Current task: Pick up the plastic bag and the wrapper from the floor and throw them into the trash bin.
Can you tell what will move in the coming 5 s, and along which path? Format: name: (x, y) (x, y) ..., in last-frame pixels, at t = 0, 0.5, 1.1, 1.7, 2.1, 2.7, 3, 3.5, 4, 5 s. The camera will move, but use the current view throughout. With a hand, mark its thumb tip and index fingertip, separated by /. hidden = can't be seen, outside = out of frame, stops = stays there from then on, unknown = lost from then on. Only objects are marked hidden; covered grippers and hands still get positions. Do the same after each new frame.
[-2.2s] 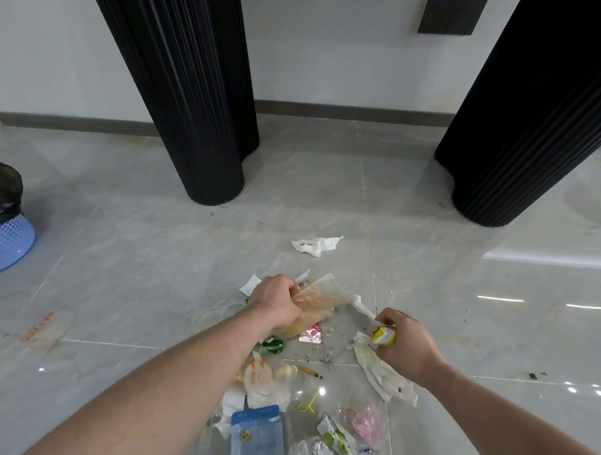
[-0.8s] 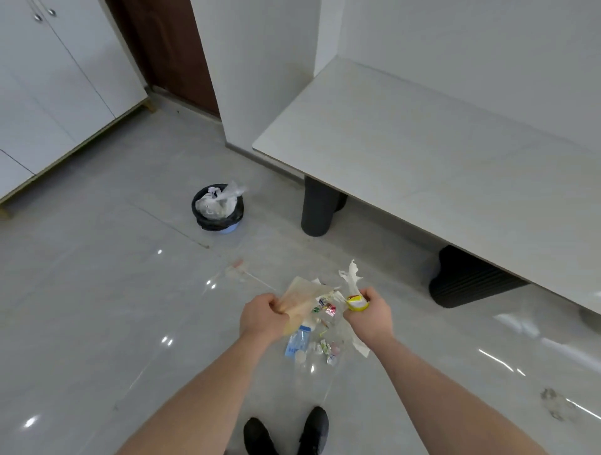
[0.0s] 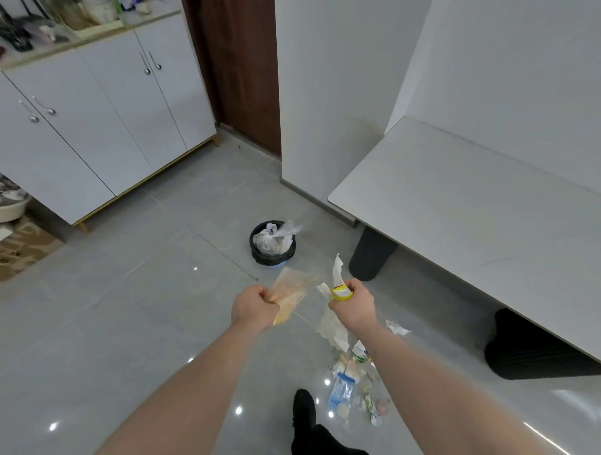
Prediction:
orange-stained translucent plastic bag: (287, 293) (248, 230) (241, 191) (250, 171) (263, 179) (277, 225) (273, 230) stops
yellow snack wrapper: (342, 292) (313, 246) (305, 227) (306, 215) (303, 223) (296, 257) (285, 261) hidden hidden (296, 273)
large white tissue: (332, 324) (292, 266) (271, 233) (273, 202) (276, 199) (287, 228) (287, 230) (287, 234) stops
left hand: (272, 308)/(269, 305) (229, 241)/(226, 237) (220, 193)/(221, 190) (234, 167)/(236, 165) (249, 175)/(252, 173) (269, 221)/(270, 218) (265, 224)/(269, 222) (261, 217)/(264, 217) (257, 223)/(262, 221) (258, 235)/(267, 232)
right hand: (334, 305)/(340, 297) (289, 238)/(296, 232) (274, 200)/(278, 194) (273, 170)/(278, 166) (279, 175)/(282, 171) (282, 218)/(286, 214) (276, 224)/(282, 221) (259, 228)/(278, 224) (269, 236)/(282, 229) (275, 266)/(293, 265)

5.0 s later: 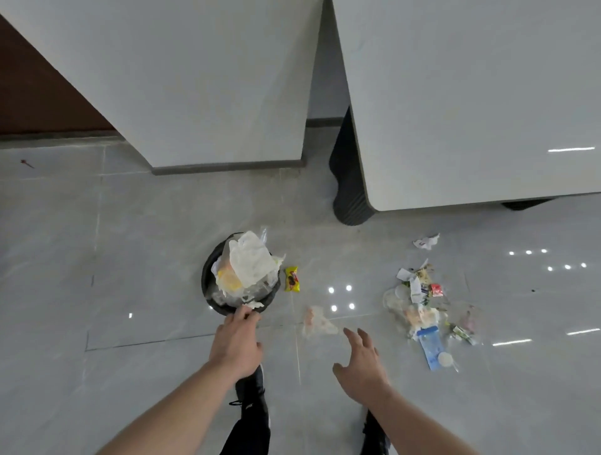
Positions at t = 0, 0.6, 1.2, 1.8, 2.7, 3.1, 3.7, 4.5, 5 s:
green-white wrapper with clear plastic: (463, 334) (463, 334) (463, 334) (463, 334) (463, 334) (463, 334) (455, 343) (459, 348) (464, 346)
left hand: (259, 338)/(261, 312) (426, 398)/(411, 363) (434, 408)/(418, 379) (471, 366)/(458, 343) (427, 329)/(424, 305) (425, 329)/(428, 313) (414, 332)/(422, 324) (426, 330)/(415, 317) (429, 326)/(427, 321)
right hand: (337, 365)/(348, 328) (498, 415)/(499, 372) (534, 416)/(527, 373) (521, 374)/(518, 343) (455, 326)/(450, 301) (459, 346)/(454, 322) (464, 340)/(453, 336) (463, 347)/(454, 340) (471, 346)/(461, 336)

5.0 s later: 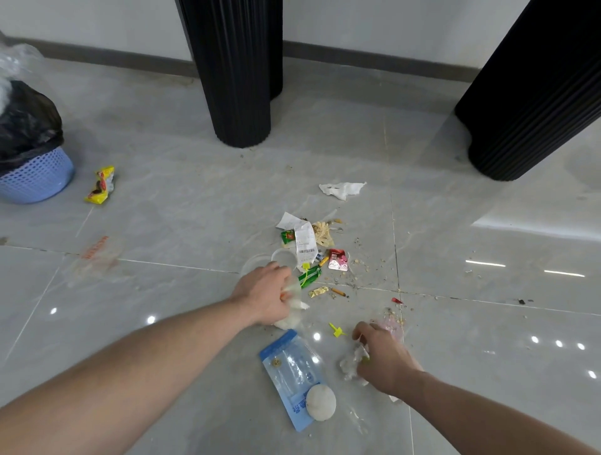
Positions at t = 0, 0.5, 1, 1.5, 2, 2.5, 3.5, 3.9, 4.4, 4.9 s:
crumpled plastic bag with orange print: (291, 305) (287, 276) (249, 302) hidden hidden hidden hidden hidden hidden outside
green-white wrapper with clear plastic: (355, 363) (366, 300) (508, 263) hidden hidden hidden hidden hidden hidden outside
left hand: (285, 296)/(284, 285) (285, 274)/(285, 259) (201, 339)/(226, 277) unknown
right hand: (367, 362)/(354, 340) (369, 303)/(364, 282) (504, 302)/(461, 245) unknown

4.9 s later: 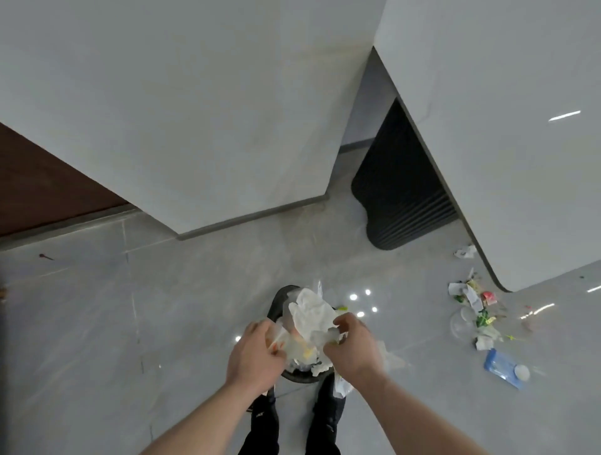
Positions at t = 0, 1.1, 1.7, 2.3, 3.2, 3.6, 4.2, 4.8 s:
crumpled plastic bag with orange print: (285, 341) (299, 328) (302, 346) hidden hidden hidden hidden hidden
green-white wrapper with clear plastic: (330, 339) (325, 323) (334, 366) hidden hidden hidden hidden hidden
left hand: (277, 349)/(277, 336) (300, 324)/(289, 315) (283, 369)/(269, 332) outside/(467, 423) outside outside outside (510, 368)/(488, 354)
right hand: (333, 336)/(334, 322) (316, 339)/(312, 332) (361, 409)/(369, 361) outside outside outside outside (555, 347)/(543, 321)

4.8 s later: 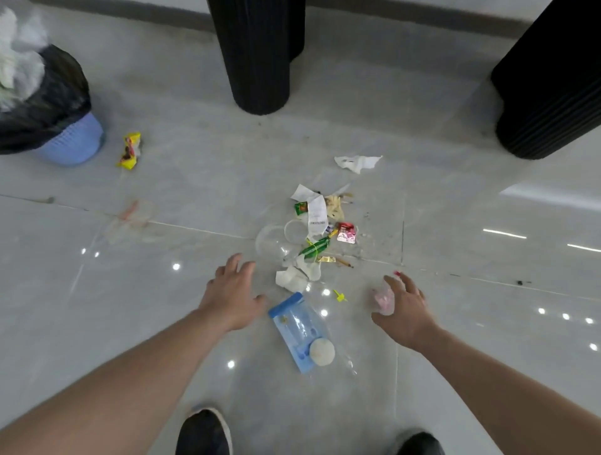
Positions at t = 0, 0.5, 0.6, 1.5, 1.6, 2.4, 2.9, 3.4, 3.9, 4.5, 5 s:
clear plastic bowl: (279, 244) (279, 244) (279, 244) (289, 250) (288, 249) (282, 255) (282, 272) (283, 276) (282, 281) (274, 265) (261, 252)
blue plastic pouch with round white pad: (300, 331) (300, 331) (300, 331) (300, 331) (300, 331) (313, 335) (311, 351) (308, 356) (312, 353) (332, 289) (307, 217)
pink plastic wrapper: (384, 299) (384, 299) (384, 299) (367, 318) (352, 321) hidden hidden hidden hidden hidden hidden
left hand: (264, 293)/(252, 262) (292, 261)/(288, 226) (296, 264)/(296, 227) (282, 273)/(280, 249) (285, 272)/(286, 240) (288, 268)/(278, 229) (267, 263)/(268, 255) (269, 264)/(267, 256) (269, 271)/(267, 267) (258, 247)/(257, 243) (240, 235)/(241, 233)
right hand: (373, 315)/(387, 278) (371, 279)/(378, 245) (373, 289)/(377, 256) (371, 325)/(367, 323) (351, 328)/(345, 323) (349, 340)/(345, 306) (355, 333)/(338, 317) (334, 360)/(325, 324) (341, 358)/(330, 337) (361, 298)/(360, 292) (323, 227)/(328, 221)

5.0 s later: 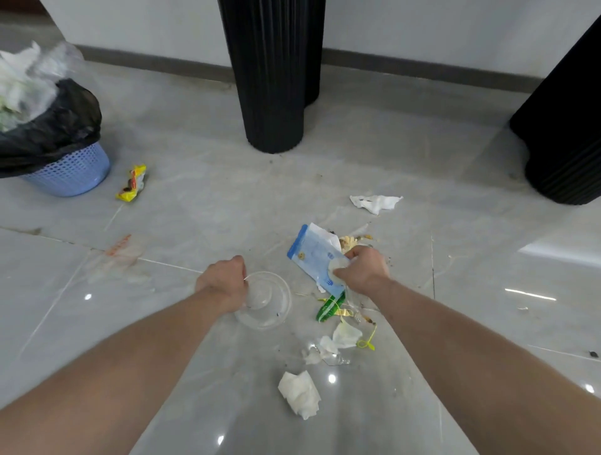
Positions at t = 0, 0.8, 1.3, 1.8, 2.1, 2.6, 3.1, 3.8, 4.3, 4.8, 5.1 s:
clear plastic bowl: (263, 299) (285, 303) outside hidden hidden hidden hidden hidden hidden outside outside
blue plastic pouch with round white pad: (319, 259) (336, 267) (600, 342) hidden hidden hidden hidden hidden hidden outside outside
white paper receipt: (325, 236) (346, 240) outside hidden hidden hidden hidden hidden hidden outside outside
left hand: (239, 277)/(241, 275) (260, 277)/(259, 273) (262, 415)/(253, 396) unknown
right hand: (338, 271)/(344, 264) (356, 281)/(372, 264) outside unknown

